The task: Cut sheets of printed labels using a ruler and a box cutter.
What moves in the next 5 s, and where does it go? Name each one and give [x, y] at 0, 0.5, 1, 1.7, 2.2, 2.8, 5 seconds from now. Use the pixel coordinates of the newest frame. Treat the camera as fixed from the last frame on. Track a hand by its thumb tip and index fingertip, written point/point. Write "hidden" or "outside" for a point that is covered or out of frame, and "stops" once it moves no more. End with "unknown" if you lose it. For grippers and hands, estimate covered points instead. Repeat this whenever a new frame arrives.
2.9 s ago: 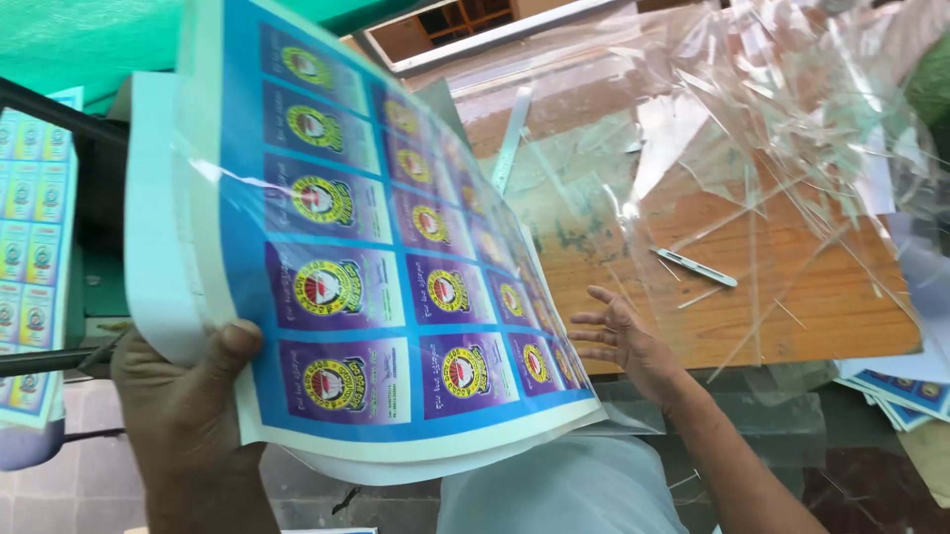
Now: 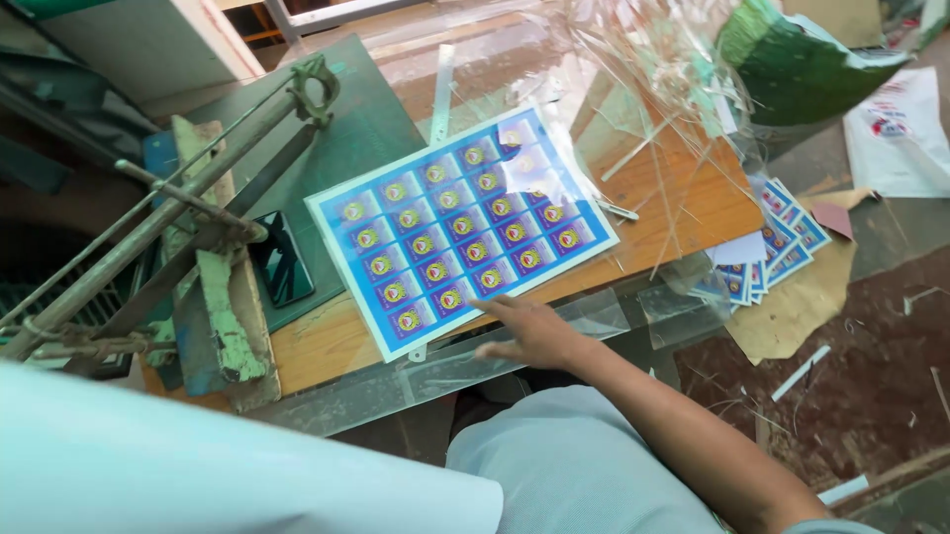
white backing paper: hidden [594, 274] outside outside [936, 269] [919, 229] hidden
right hand: [479, 359]/[472, 299] [646, 420]/[647, 285] outside outside outside outside [742, 378]/[680, 313]

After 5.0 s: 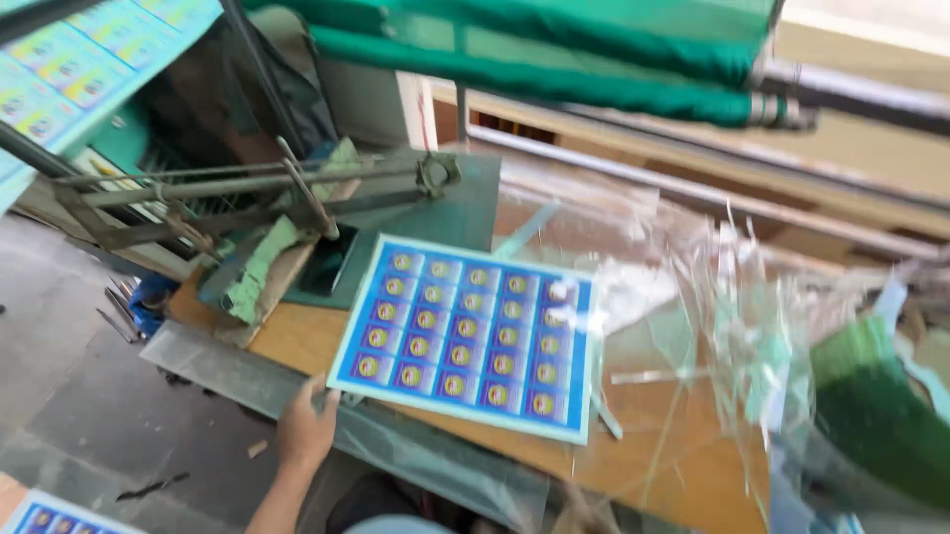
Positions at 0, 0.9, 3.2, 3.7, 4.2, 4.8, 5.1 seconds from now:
laminated blue label sheet: [466, 335] [425, 243] hidden hidden [398, 217] [455, 323] [444, 325]
steel ruler: [522, 234] [522, 234] [506, 240] [541, 223] [594, 261] [657, 306] [628, 296]
left hand: [334, 388]/[318, 370] [373, 248]/[367, 246] unknown
right hand: outside/[481, 487] [427, 404]/[431, 377] [448, 348]/[449, 326] [492, 369]/[500, 346] [612, 414]/[625, 412] [642, 452]/[658, 449] [596, 436]/[617, 433]

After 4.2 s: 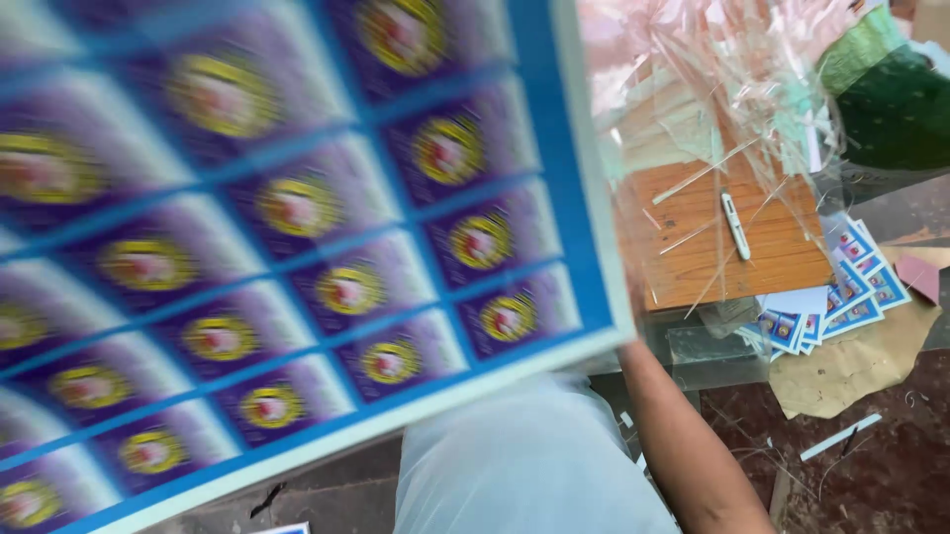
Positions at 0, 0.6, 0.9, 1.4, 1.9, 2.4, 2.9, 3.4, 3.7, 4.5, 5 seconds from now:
laminated blue label sheet: [289, 237] [424, 300] [414, 306] [417, 308] [419, 302] [403, 290] stops
steel ruler: [521, 165] [603, 168] [574, 183] [531, 210] [515, 217] [519, 223] [516, 219] [520, 225] [520, 225] [518, 235] [516, 239]
left hand: [21, 451]/[28, 458] [295, 394]/[297, 393] [297, 393]/[300, 392] [308, 394]/[301, 390] [347, 366]/[322, 342] [524, 274]/[501, 210] [524, 285]/[499, 210] stops
right hand: [607, 273]/[616, 264] [652, 292]/[663, 279] [608, 307]/[623, 291] [570, 332]/[587, 313] [556, 345]/[572, 323] [558, 360]/[566, 333] [558, 364]/[566, 337] stops

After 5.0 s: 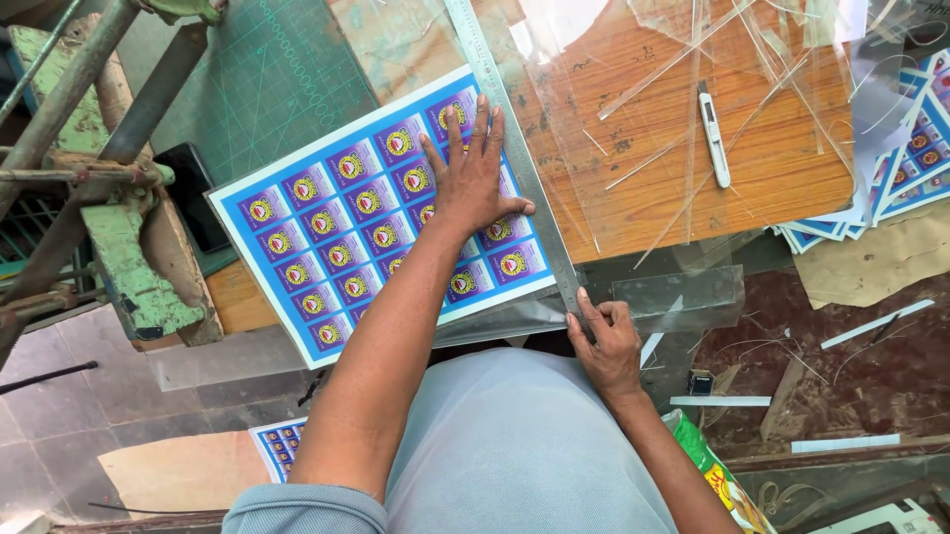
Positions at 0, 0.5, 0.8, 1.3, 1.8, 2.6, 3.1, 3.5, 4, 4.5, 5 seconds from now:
white box cutter: [714, 138] [714, 138] [714, 138] [714, 138] [714, 138] [600, 141] [492, 74] [490, 71] hidden hidden hidden
right hand: [569, 319]/[578, 290] [567, 321]/[577, 291] [566, 321]/[576, 291] [560, 321]/[569, 291] [665, 230]/[674, 220] [603, 148]/[617, 115] [503, 98]/[500, 62] [499, 94]/[497, 61] [498, 114]/[496, 79] [526, 168]/[518, 129] [559, 262]/[555, 227]

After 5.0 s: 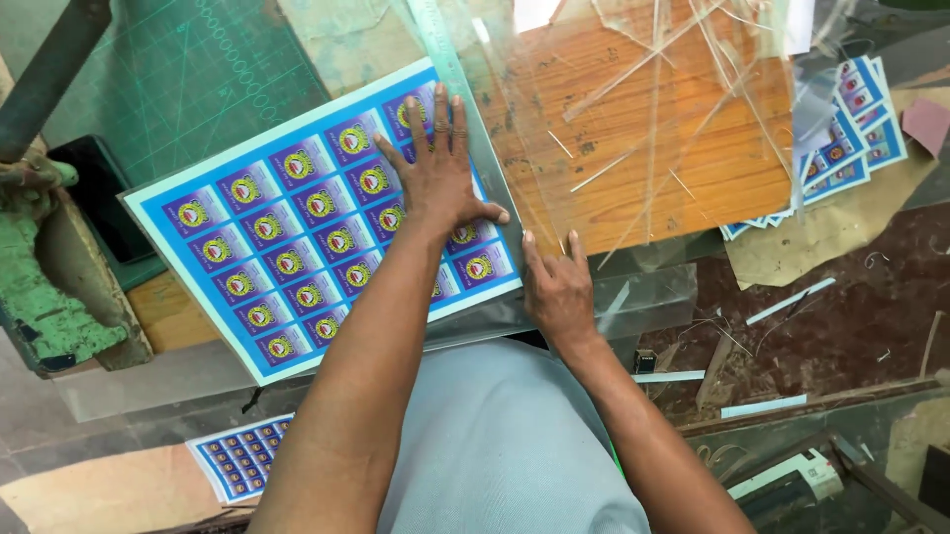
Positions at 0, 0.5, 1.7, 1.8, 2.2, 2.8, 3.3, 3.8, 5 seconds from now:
laminated blue label sheet: [338, 240] [338, 240] [364, 246] [358, 268] [103, 309] [380, 214] [396, 220] [383, 208] [338, 205]
steel ruler: [485, 160] [485, 160] [519, 163] [519, 163] [527, 138] [552, 123] [539, 109] [550, 124] [417, 123]
white box cutter: hidden hidden [599, 320] [599, 318] [620, 303] [651, 279] [642, 284] [636, 311] [517, 298]
left hand: [507, 222]/[455, 95] [509, 222]/[455, 92] [211, 300]/[206, 295] [184, 336]/[179, 320] outside [426, 366]/[440, 365] [366, 286]/[289, 291] [327, 259]/[281, 253] [319, 244]/[260, 215]
right hand: [532, 266]/[528, 231] [561, 325]/[555, 291] [594, 331]/[609, 304] [594, 327]/[609, 301] [601, 306]/[597, 311] [628, 285]/[622, 281] [617, 290]/[609, 289] [613, 313]/[606, 306] [517, 308]/[521, 293]

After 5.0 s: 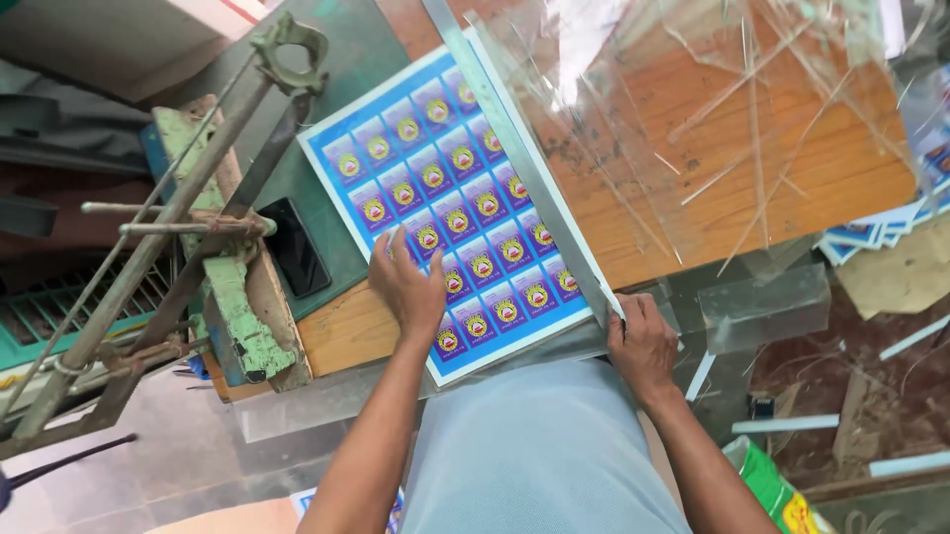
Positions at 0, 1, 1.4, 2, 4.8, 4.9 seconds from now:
steel ruler: [520, 156] [527, 159] [519, 150] [519, 176] stops
white box cutter: [612, 301] [622, 319] [618, 317] [619, 314] hidden hidden
left hand: [440, 255]/[400, 228] [529, 180]/[480, 81] [527, 179]/[480, 80] [526, 182]/[481, 84] [509, 184]/[469, 94] [510, 182]/[472, 96]
right hand: [612, 312]/[615, 298] [599, 323]/[620, 307] [594, 322]/[616, 306] [595, 320]/[616, 303] [483, 94]/[480, 96] [483, 93]/[481, 95]

